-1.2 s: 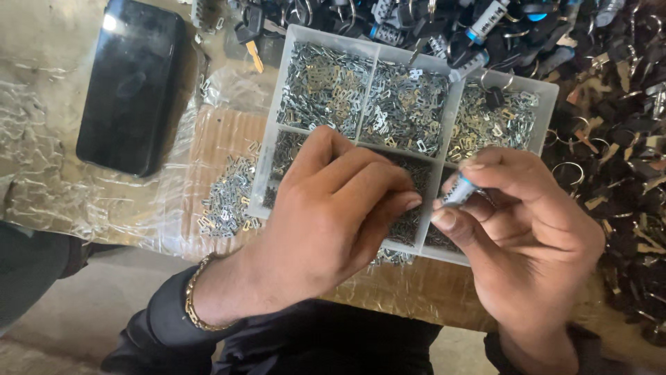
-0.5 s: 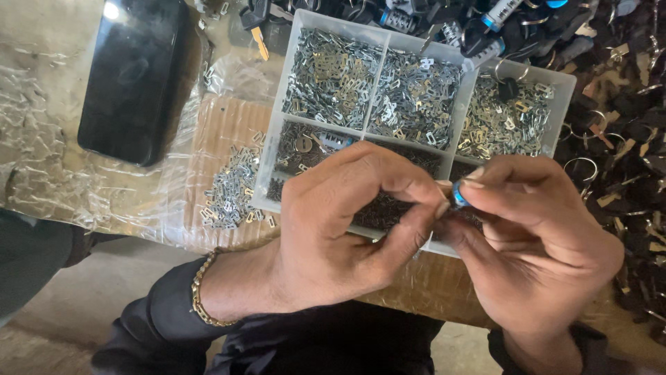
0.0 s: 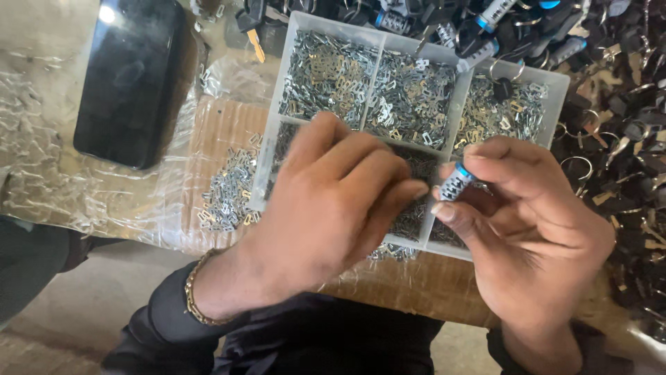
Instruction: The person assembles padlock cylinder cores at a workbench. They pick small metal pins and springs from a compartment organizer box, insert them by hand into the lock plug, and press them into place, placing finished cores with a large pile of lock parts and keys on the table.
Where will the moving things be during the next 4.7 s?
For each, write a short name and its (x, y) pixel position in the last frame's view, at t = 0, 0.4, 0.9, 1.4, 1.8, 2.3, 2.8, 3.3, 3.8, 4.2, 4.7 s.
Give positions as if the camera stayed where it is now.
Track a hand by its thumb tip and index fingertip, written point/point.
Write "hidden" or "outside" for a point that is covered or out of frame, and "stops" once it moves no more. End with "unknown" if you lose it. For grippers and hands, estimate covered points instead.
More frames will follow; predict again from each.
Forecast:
grey lock plug with blue ring: (455, 183) (454, 193) (446, 198) (455, 190) (455, 201) (462, 183) (455, 198) (453, 192) (460, 188) (451, 202) (464, 181)
left hand: (415, 186)/(400, 183) (425, 214)/(435, 186) (439, 201)/(446, 184) (429, 203)/(429, 182) (439, 213)/(433, 201) (411, 183)/(408, 166) (431, 212)/(425, 198) (427, 197)/(417, 179) (414, 192)/(412, 182) (420, 213)/(421, 196) (411, 189)/(391, 185)
right hand: (449, 206)/(476, 159) (450, 208)/(472, 173) (443, 206)/(460, 190) (449, 211)/(479, 162) (447, 211)/(471, 188) (444, 194)/(471, 159) (449, 211)/(477, 177) (448, 203)/(474, 168) (451, 205)/(485, 163) (448, 218)/(475, 191) (453, 199)/(486, 153)

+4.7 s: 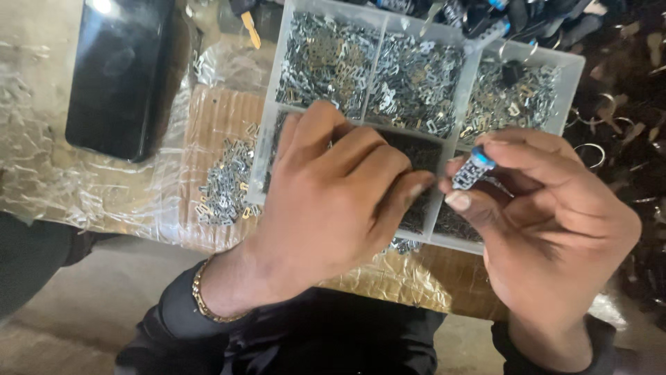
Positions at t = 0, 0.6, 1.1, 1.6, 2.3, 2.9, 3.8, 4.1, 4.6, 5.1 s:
grey lock plug with blue ring: (471, 170) (456, 189) (458, 178) (457, 192) (467, 170) (451, 190) (458, 178) (462, 176) (459, 190) (459, 178)
left hand: (415, 179)/(394, 175) (448, 205)/(433, 189) (424, 192)/(418, 181) (438, 204)/(433, 191) (422, 171)/(420, 162) (435, 202)/(422, 190) (426, 194)/(426, 176) (416, 174)/(399, 168) (423, 209)/(414, 198) (422, 179)/(422, 157)
right hand: (459, 189)/(494, 139) (447, 203)/(474, 175) (450, 195)/(482, 152) (449, 200)/(476, 171) (456, 189)/(487, 147) (447, 200)/(471, 170) (454, 193)/(481, 157) (455, 194)/(484, 153) (450, 206)/(481, 172) (448, 190)/(484, 141)

